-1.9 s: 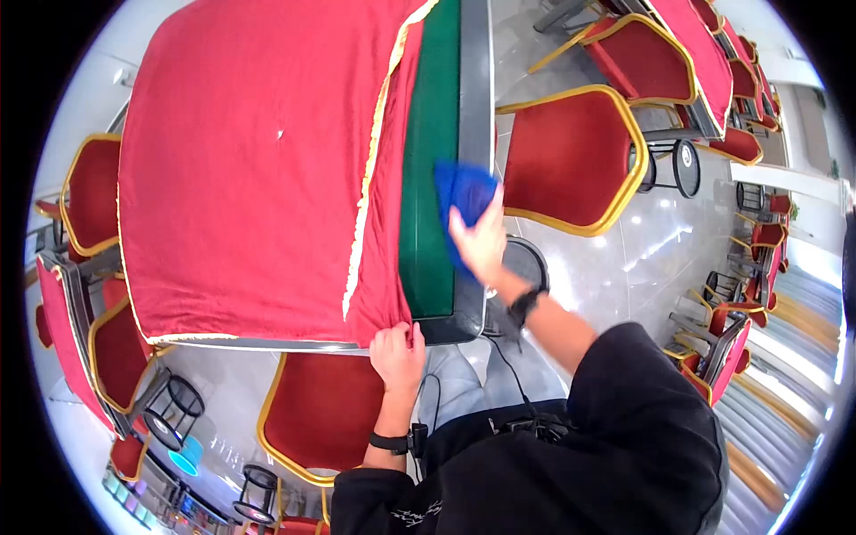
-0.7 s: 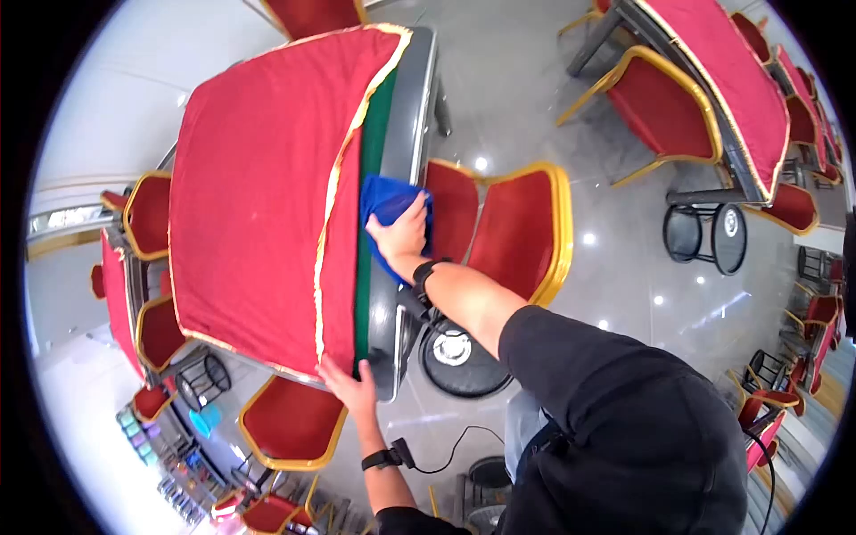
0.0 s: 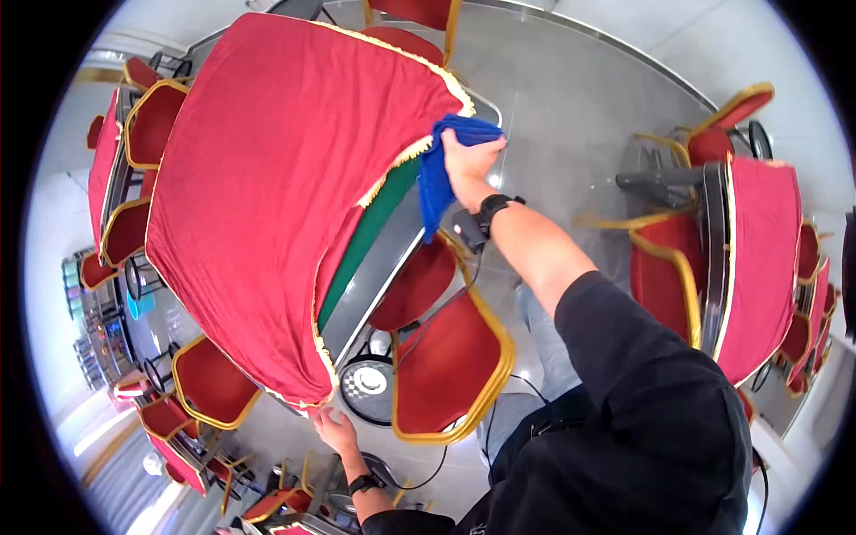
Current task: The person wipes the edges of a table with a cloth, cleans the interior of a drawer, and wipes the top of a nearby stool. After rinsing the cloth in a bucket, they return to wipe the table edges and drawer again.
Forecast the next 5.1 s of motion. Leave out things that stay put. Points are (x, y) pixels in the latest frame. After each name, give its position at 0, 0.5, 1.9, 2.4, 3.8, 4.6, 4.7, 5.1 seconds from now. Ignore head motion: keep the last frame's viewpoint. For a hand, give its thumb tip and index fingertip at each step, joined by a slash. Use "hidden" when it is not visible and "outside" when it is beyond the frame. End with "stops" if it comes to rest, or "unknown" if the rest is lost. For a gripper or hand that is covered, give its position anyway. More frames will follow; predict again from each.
blue cleaning cloth: (448, 154) (465, 131) (473, 117) (482, 112) (427, 93) (276, 33) (262, 28) (265, 26)
red table cover with gold fringe: (288, 187) (273, 211) (273, 211) (273, 211) (273, 211) (260, 201) (260, 200) (248, 215)
left hand: (334, 413)/(328, 412) (404, 283)/(402, 278) (484, 404)/(486, 388) (432, 426)/(429, 416) (415, 171)/(403, 173) (291, 217)/(297, 224) (293, 225)/(301, 234) (321, 229)/(306, 246)
right hand: (450, 131)/(503, 137) (455, 122)/(492, 98) (457, 115)/(467, 90) (457, 106)/(474, 81) (393, 87)/(399, 57) (255, 35)/(275, 14) (241, 32)/(260, 13) (258, 33)/(266, 13)

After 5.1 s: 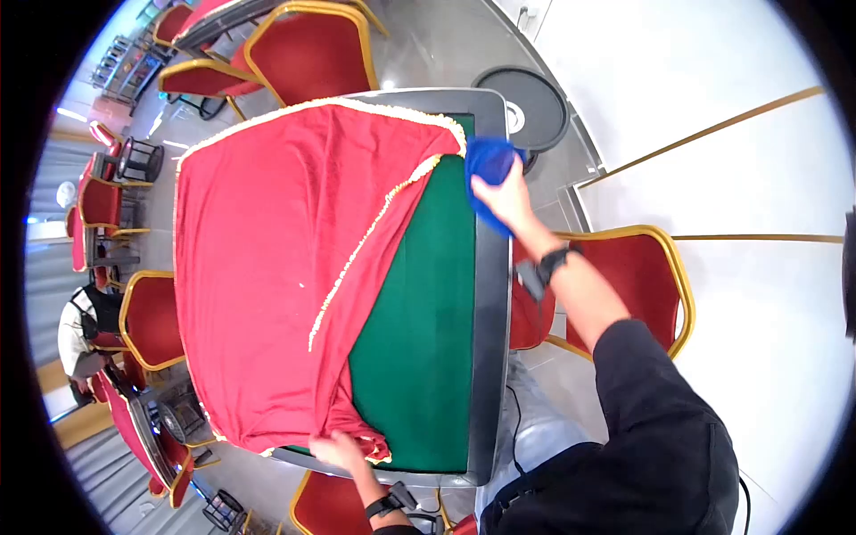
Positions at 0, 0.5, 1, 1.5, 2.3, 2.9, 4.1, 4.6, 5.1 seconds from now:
blue cleaning cloth: (490, 174) (489, 149) (381, 110) (317, 121) (493, 268) (488, 173) (473, 464) (371, 475) (310, 478)
red table cover with gold fringe: (288, 267) (287, 255) (270, 270) (274, 269) (263, 277) (271, 284) (306, 287) stops
left hand: (330, 435)/(311, 433) (342, 313)/(335, 311) (309, 351)/(298, 350) (309, 356)/(298, 353) (306, 344)/(298, 346) (363, 399)/(348, 394) (466, 493)/(449, 485) (361, 472)/(354, 485) (315, 473)/(320, 476)
right hand: (474, 180)/(511, 151) (470, 133)/(509, 109) (342, 116)/(360, 95) (295, 129)/(311, 101) (481, 281)/(513, 256) (475, 148)/(496, 145) (469, 458)/(474, 460) (464, 461)/(470, 455) (417, 226)/(429, 212)

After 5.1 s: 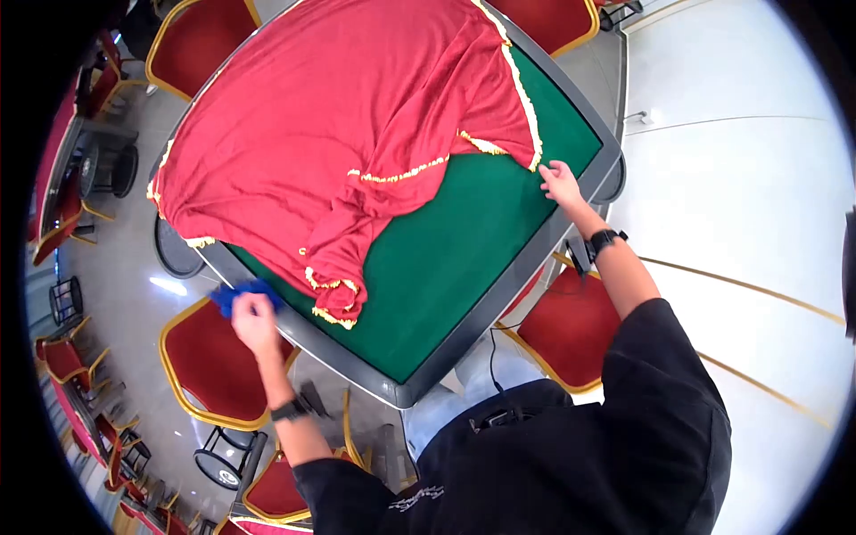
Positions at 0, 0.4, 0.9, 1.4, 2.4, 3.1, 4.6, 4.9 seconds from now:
blue cleaning cloth: (247, 297) (302, 329) (376, 415) (366, 401) (292, 472) (345, 392) (270, 321) (259, 323)
red table cover with gold fringe: (348, 134) (352, 137) (389, 153) (387, 175) (341, 202) stops
left hand: (259, 295)/(260, 302) (346, 330)/(329, 318) (377, 423)/(354, 401) (390, 423)/(384, 402) (290, 469)/(287, 458) (187, 427)/(183, 414) (197, 309)/(198, 290) (238, 284)/(242, 279)
right hand: (540, 166)/(546, 167) (575, 140)/(571, 135) (638, 125)/(641, 128) (618, 135)/(620, 137) (384, 436)/(363, 416) (342, 380)/(333, 377) (275, 307)/(285, 303) (271, 311)/(272, 309)

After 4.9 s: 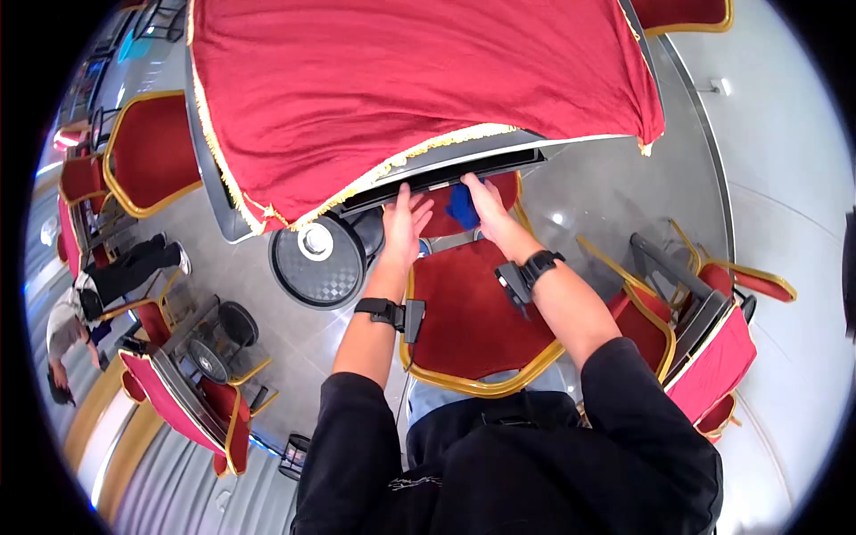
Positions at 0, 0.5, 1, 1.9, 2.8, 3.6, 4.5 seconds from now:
blue cleaning cloth: (464, 205) (489, 168) (512, 165) (545, 173) (517, 162) (277, 236) (641, 134)
red table cover with gold fringe: (415, 67) (415, 67) (415, 67) (415, 67) (415, 67) (415, 67) (416, 9)
left hand: (405, 184)/(405, 191) (376, 188)/(382, 188) (377, 187)/(380, 184) (353, 191)/(349, 189) (341, 212)/(346, 186) (262, 238)/(263, 230) (313, 192)/(330, 202)
right hand: (463, 176)/(461, 181) (487, 181)/(496, 161) (483, 168)/(496, 155) (541, 183)/(537, 170) (549, 159)/(525, 150) (294, 215)/(280, 219) (641, 131)/(626, 118)

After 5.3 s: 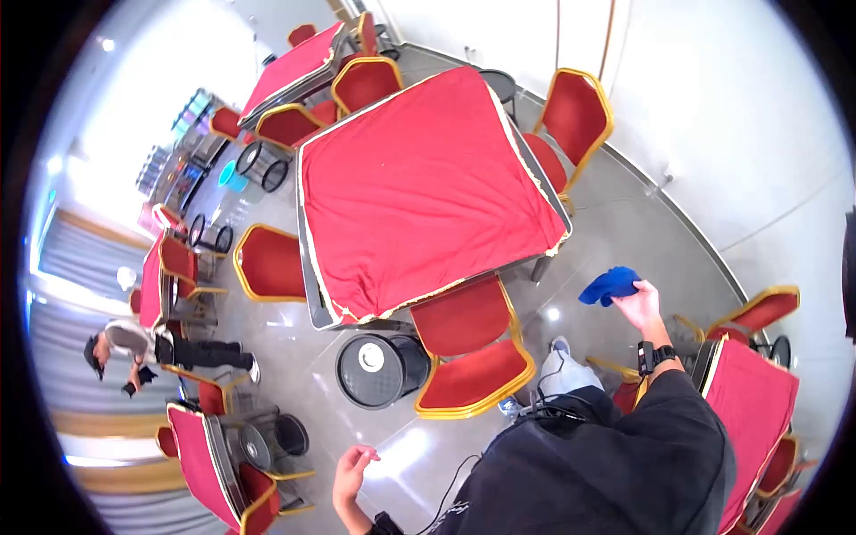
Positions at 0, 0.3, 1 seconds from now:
blue cleaning cloth: (610, 285) (611, 215) (674, 164)
left hand: (369, 452)/(373, 453) (436, 443)/(439, 439) (715, 77)/(706, 39)
right hand: (639, 277)/(621, 267) (625, 198)/(611, 202) (682, 146)/(669, 151)

